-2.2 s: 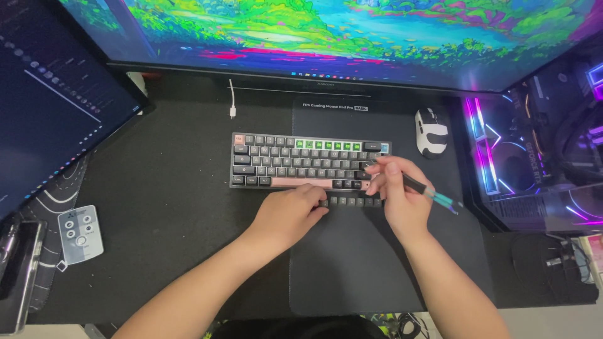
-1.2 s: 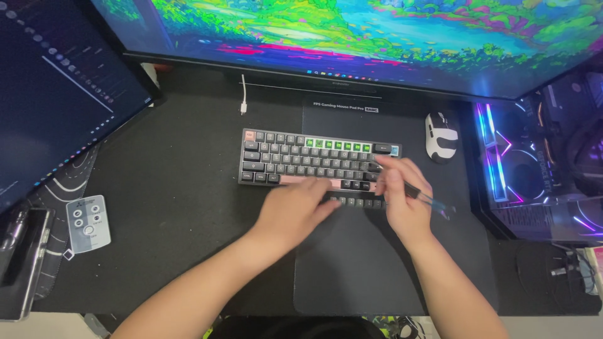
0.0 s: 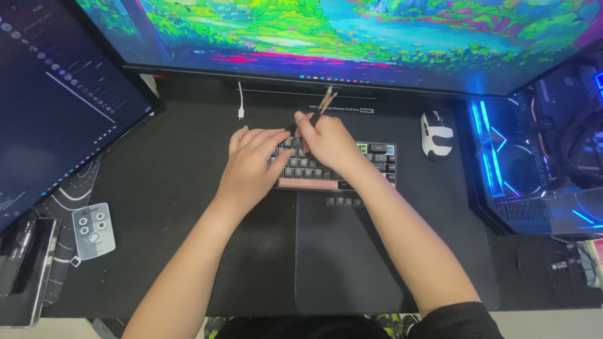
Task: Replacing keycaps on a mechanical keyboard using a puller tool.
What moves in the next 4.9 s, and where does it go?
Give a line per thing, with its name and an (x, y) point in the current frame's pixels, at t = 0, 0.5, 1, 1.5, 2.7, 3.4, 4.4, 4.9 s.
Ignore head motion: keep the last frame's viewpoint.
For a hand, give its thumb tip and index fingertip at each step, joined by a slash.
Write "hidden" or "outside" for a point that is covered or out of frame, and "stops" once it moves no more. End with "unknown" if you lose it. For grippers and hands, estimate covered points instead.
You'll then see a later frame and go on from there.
wire keycap puller: (318, 113) (361, 161) (378, 180) (404, 165) hidden (296, 115) (376, 185) (391, 179)
grey keycap: (311, 158) (322, 174) (334, 184) (323, 200) stops
grey keycap: (289, 142) (289, 142) (289, 142) (289, 142) (289, 142) hidden (331, 185) (315, 198)
left hand: (288, 155)/(289, 136) (327, 184)/(328, 162) (335, 193)/(337, 177) (318, 208)/(324, 195) (319, 207)/(315, 201) (277, 150)/(276, 140) (329, 193)/(332, 178) (311, 205)/(315, 198)
right hand: (298, 117)/(300, 142) (335, 153)/(325, 173) (351, 171)/(344, 173) (426, 147)/(377, 154) (334, 146)/(326, 146) (281, 120)/(296, 142) (357, 171)/(339, 166) (380, 161)/(358, 163)

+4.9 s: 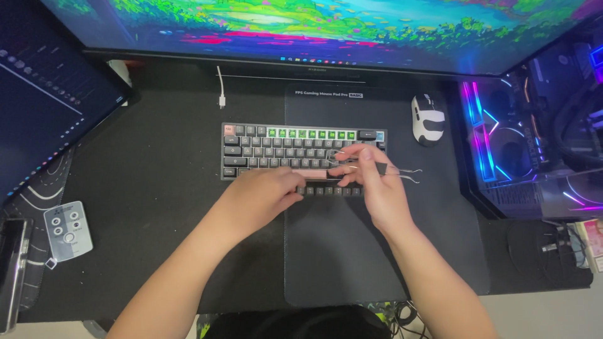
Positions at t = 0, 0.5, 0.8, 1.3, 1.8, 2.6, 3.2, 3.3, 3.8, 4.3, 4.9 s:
wire keycap puller: (379, 169) (370, 169) (371, 170) (381, 166) (338, 140) (274, 102) (341, 170) (342, 184) (357, 193) (354, 192) (365, 177)
grey keycap: (261, 131) (261, 131) (261, 131) (261, 131) (261, 131) (282, 155) (300, 175) (302, 177) (310, 188) (308, 185) (299, 198)
left hand: (297, 197)/(301, 190) (294, 198)/(295, 191) (296, 199)/(295, 192) (271, 171)/(269, 161) (230, 134)/(229, 119) (251, 142)/(252, 125) (300, 188)/(304, 167) (304, 191)/(307, 177) (312, 198)/(317, 182) (304, 194)/(310, 181) (294, 209)/(302, 193)
right hand: (367, 149)/(345, 152) (357, 152)/(335, 158) (359, 152)/(336, 157) (373, 147)/(344, 158) (272, 119)/(271, 124) (256, 106)/(267, 128) (312, 158)/(306, 181) (313, 172)/(306, 189) (330, 181)/(318, 170) (327, 181)/(322, 160) (343, 165)/(326, 164)

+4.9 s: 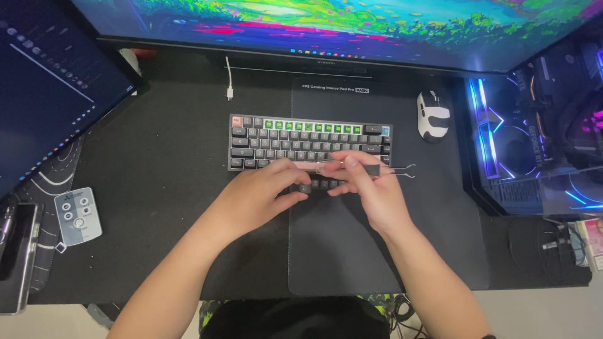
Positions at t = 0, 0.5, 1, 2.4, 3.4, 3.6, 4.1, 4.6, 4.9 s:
wire keycap puller: (370, 169) (369, 173) (376, 177) (262, 97) (359, 171) (361, 171) (369, 174) (362, 181) (373, 168)
grey keycap: (258, 122) (258, 122) (258, 122) hidden (320, 183) (316, 179) (287, 184) (285, 185) (281, 185)
left hand: (299, 199)/(308, 184) (289, 196)/(293, 179) (288, 193)/(291, 183) (224, 120)/(226, 117) (319, 191)/(321, 177) (312, 186)/(315, 175) (278, 193)/(282, 188) (277, 191)/(279, 186) (274, 187)/(273, 175)
right hand: (349, 157)/(332, 156) (346, 161)/(331, 164) (360, 158)/(340, 156) (247, 102)/(259, 112) (335, 166)/(328, 166) (338, 164)/(328, 166) (340, 160)/(335, 163) (335, 168)/(328, 168) (372, 155)/(343, 152)

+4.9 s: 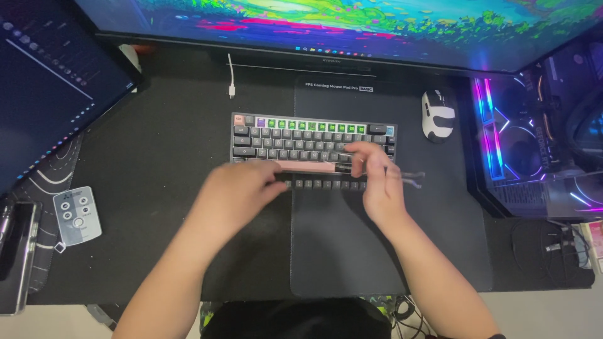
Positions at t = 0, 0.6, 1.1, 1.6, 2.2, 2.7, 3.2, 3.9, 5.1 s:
wire keycap puller: (379, 169) (293, 135) (231, 110) (266, 87) (335, 168) (349, 177) (345, 180) (434, 181) (405, 176)
grey keycap: (250, 120) (250, 120) (248, 119) (245, 119) (293, 173) (277, 186) (275, 188) hidden hidden
left hand: (277, 188)/(277, 176) (220, 133)/(216, 122) (228, 134)/(225, 117) (250, 131)/(242, 104) (292, 186)/(296, 161) (278, 195)/(281, 183) (273, 196)/(272, 188) (288, 192)/(294, 189) (277, 192)/(280, 190)
right hand: (378, 156)/(348, 153) (257, 119)/(253, 118) (234, 117)/(243, 116) (244, 93)/(247, 116) (309, 160)/(301, 151) (322, 163)/(316, 161) (316, 167)/(311, 165) (412, 190)/(407, 194) (390, 193)/(391, 192)

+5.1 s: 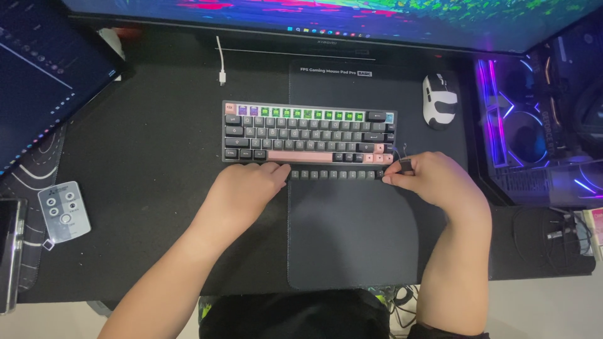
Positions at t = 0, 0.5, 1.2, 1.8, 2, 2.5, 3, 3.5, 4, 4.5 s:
wire keycap puller: (405, 164) (402, 167) (412, 166) (405, 166) (409, 164) (425, 151) (428, 153) (406, 157) (318, 118) (235, 82)
left hand: (272, 182)/(275, 179) (277, 185)/(285, 181) (278, 185)/(284, 179) (255, 185)/(247, 178) (258, 184)/(249, 179) (279, 187)/(275, 181) (265, 182)/(259, 176) (261, 184)/(248, 178) (267, 185)/(247, 178) (199, 127)/(185, 130)
right hand: (390, 182)/(391, 180) (389, 184)/(389, 179) (395, 183)/(394, 175) (390, 185)/(386, 176) (389, 182)/(385, 168) (406, 130)/(380, 126) (418, 132)/(387, 120) (390, 138)/(365, 136) (288, 128)/(281, 123) (222, 98)/(229, 109)

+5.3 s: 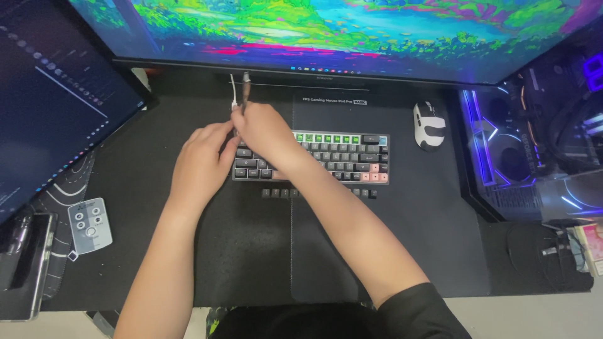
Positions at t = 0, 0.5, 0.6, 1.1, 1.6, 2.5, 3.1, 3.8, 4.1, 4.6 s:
wire keycap puller: (245, 96) (233, 116) (240, 105) (225, 120) (259, 106) (422, 167) (416, 166) (425, 150) (418, 151) (412, 149)
left hand: (236, 140)/(235, 125) (239, 143)/(236, 129) (237, 142)/(237, 128) (233, 139)/(236, 136) (240, 142)/(239, 130) (250, 196)/(256, 191) (251, 198)/(255, 192) (246, 179)/(244, 170) (239, 166)/(233, 154) (229, 156)/(228, 147)
right hand: (233, 109)/(242, 125) (234, 122)/(242, 130) (235, 117)/(245, 129) (231, 129)/(241, 131) (237, 109)/(246, 136) (399, 143)/(382, 152) (394, 145)/(394, 142) (411, 132)/(401, 143) (402, 135)/(395, 149) (392, 140)/(390, 151)

